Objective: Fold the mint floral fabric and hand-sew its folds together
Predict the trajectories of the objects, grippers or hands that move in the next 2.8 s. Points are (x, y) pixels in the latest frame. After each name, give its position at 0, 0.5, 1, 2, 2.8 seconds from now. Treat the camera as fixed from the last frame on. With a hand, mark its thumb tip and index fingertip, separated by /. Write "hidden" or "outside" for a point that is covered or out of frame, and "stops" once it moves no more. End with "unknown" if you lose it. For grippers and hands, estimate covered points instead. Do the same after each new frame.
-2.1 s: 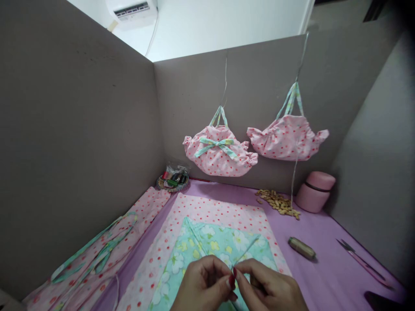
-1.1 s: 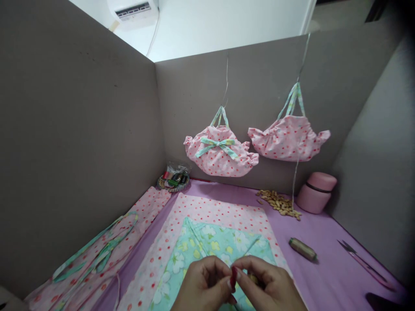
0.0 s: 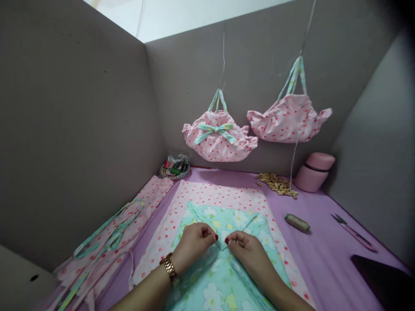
left hand: (215, 236)/(215, 241) (213, 245)/(216, 251) (227, 237)/(228, 231) (220, 226)/(226, 226) (224, 229)/(226, 238)

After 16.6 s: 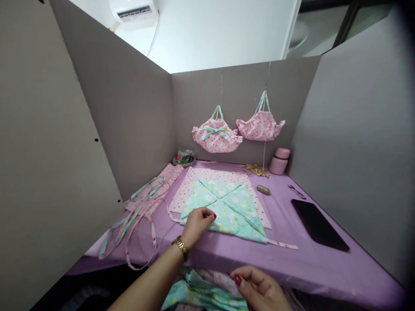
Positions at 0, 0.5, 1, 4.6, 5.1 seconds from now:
sewing needle with thread: (232, 273) (235, 275) (236, 274) hidden (229, 220)
left hand: (214, 216)/(215, 219) (214, 225)/(215, 226) (214, 224)/(217, 227) (249, 171)/(245, 163) (209, 216)/(212, 219)

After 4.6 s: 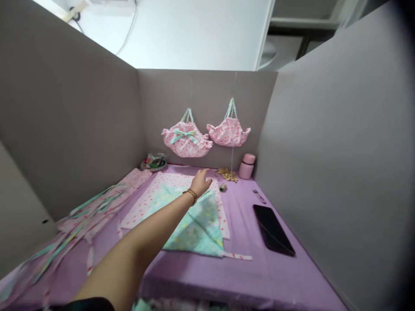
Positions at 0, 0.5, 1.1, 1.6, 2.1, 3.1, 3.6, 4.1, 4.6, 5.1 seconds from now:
sewing needle with thread: hidden (183, 236) (175, 236) stops
left hand: (213, 178)/(210, 170) (163, 232)/(167, 234) (170, 237)/(173, 240) stops

